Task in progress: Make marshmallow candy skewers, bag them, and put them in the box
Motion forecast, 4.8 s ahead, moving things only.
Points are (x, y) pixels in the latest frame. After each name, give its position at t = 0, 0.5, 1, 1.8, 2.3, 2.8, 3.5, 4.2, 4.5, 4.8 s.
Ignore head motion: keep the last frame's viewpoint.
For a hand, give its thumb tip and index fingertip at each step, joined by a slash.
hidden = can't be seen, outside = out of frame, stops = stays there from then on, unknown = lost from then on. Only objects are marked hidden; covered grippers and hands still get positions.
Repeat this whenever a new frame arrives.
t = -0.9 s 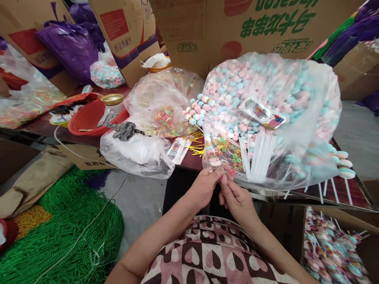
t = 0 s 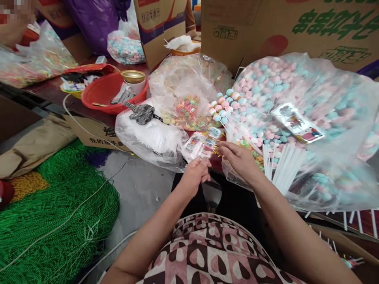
wrapped marshmallow skewer: (206, 148) (196, 142) (196, 142) (212, 137) (214, 135) (228, 145) (206, 135) (224, 141) (233, 146) (247, 161)
yellow twist tie: hidden hidden (213, 145) (212, 154) (213, 160) (221, 160) (221, 153) (221, 157) (225, 161) (233, 175)
left hand: (211, 157)/(210, 166) (200, 149)/(201, 158) (201, 149)/(202, 158) (213, 153)/(209, 156) (211, 145)/(211, 155) (219, 156)/(218, 171) (206, 139)/(208, 154) (220, 151)/(219, 164) (223, 156)/(225, 170) (233, 168)/(229, 185)
right hand: (220, 148)/(215, 148) (219, 144)/(218, 147) (218, 148)/(215, 150) (215, 153)/(213, 154) (216, 151)/(213, 153) (220, 158)/(214, 147) (227, 154)/(225, 160) (225, 159)/(222, 162) (227, 161)/(227, 166) (233, 174)/(222, 159)

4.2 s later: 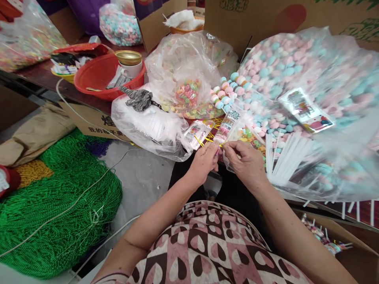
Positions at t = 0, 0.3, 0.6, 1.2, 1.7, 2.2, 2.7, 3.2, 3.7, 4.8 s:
wrapped marshmallow skewer: (225, 129) (235, 133) (249, 149) (235, 134) (236, 134) (235, 130) (240, 132) (232, 139) (244, 196) hidden
yellow twist tie: (221, 145) (226, 149) (233, 163) (227, 149) (224, 148) (227, 147) (244, 127) (234, 135) hidden hidden
left hand: (221, 139)/(219, 153) (224, 143)/(225, 158) (233, 156)/(229, 173) (231, 147)/(227, 160) (224, 149)/(226, 148) (227, 148)/(232, 143) (243, 152)/(249, 168) (223, 137)/(225, 165) (237, 179)/(249, 179) (259, 183)/(268, 183)
right hand: (226, 147)/(222, 150) (227, 149)/(227, 155) (234, 162)/(223, 147) (229, 148)/(230, 156) (228, 149)/(228, 153) (228, 150)/(231, 155) (245, 129)/(246, 136) (237, 141)/(233, 147) (243, 169)/(242, 171) unknown

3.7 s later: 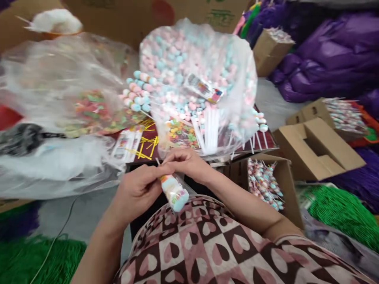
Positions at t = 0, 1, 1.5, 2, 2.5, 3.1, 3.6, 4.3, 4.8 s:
clear printed candy wrapper: hidden (121, 143) (127, 144) (127, 145) (166, 145) (169, 149) (182, 144) (197, 139) (183, 134)
pastel marshmallow skewer: (261, 122) (261, 122) (261, 122) (261, 122) (261, 122) (261, 122) (261, 122) (261, 122) (273, 117)
left hand: (164, 178)/(173, 172) (191, 167)/(200, 162) (128, 143)/(124, 141) (117, 138)/(121, 139) (167, 150)/(172, 145) (164, 147)/(165, 159) (175, 146)/(176, 150) (184, 135)/(180, 148) (175, 136)/(171, 149)

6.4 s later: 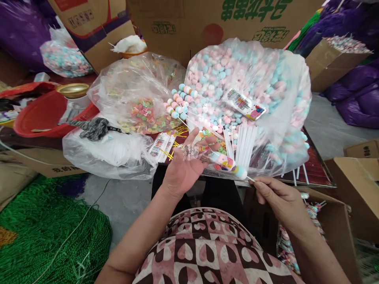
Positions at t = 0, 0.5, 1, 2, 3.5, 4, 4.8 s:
clear printed candy wrapper: (201, 152) (187, 152) (187, 149) (165, 149) (170, 148) (183, 144) (173, 154)
pastel marshmallow skewer: (226, 163) (204, 162) (195, 163) (187, 159) (186, 161) (194, 156) (190, 163)
left hand: (181, 145)/(202, 132) (192, 144)/(200, 148) (198, 153)/(199, 150) (174, 141)/(182, 139) (174, 140)/(181, 140) (185, 150)/(194, 145) (158, 137)/(166, 136)
right hand: (255, 183)/(250, 182) (228, 183)/(224, 182) (212, 182)/(210, 188) (210, 181)/(207, 175) (204, 181)/(202, 189) (207, 178)/(201, 177) (213, 180)/(208, 180)

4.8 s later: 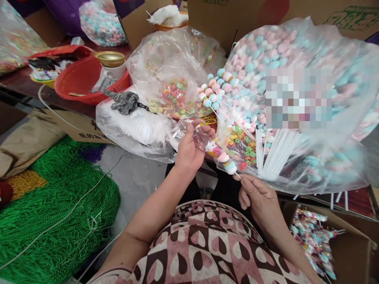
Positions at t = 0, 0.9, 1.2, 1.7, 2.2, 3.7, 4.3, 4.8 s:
clear printed candy wrapper: (203, 142) (205, 144) (206, 138) (210, 138) (213, 139) (227, 141) (233, 138) (234, 142)
pastel marshmallow skewer: (220, 155) (216, 156) (214, 150) (215, 148) (220, 150) (225, 144) (231, 141) (233, 145)
left hand: (191, 121)/(200, 122) (219, 133)/(218, 133) (222, 135)/(220, 134) (219, 135)/(222, 139) (229, 147)/(231, 145) (228, 156)/(228, 158) (226, 157)/(228, 159) (229, 156)/(230, 160)
right hand: (241, 178)/(233, 177) (233, 174)/(225, 177) (228, 173)/(223, 172) (229, 171)/(222, 172) (232, 169)/(227, 172) (233, 155)/(228, 155) (233, 156)/(228, 159) (233, 158)/(232, 161)

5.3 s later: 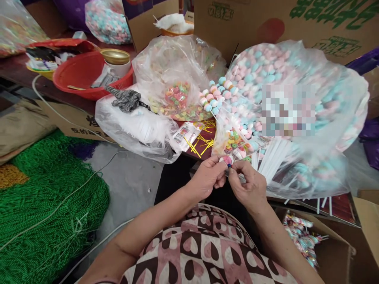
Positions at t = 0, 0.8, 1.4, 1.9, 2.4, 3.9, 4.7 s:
clear printed candy wrapper: (233, 155) (230, 149) (232, 148) (237, 153) (238, 148) (234, 156) (221, 141)
pastel marshmallow skewer: (232, 157) (229, 151) (230, 150) (236, 154) (237, 151) (232, 157) (220, 143)
left hand: (231, 160)/(229, 162) (224, 160)/(224, 157) (227, 160)/(226, 156) (227, 162)/(225, 154) (230, 162)/(229, 155) (223, 171)/(225, 174) (218, 158)/(218, 164)
right hand: (232, 169)/(231, 173) (230, 162)/(227, 160) (231, 163)/(228, 162) (230, 169)/(228, 171) (233, 168)/(232, 168) (231, 164)/(228, 164) (222, 169)/(218, 169)

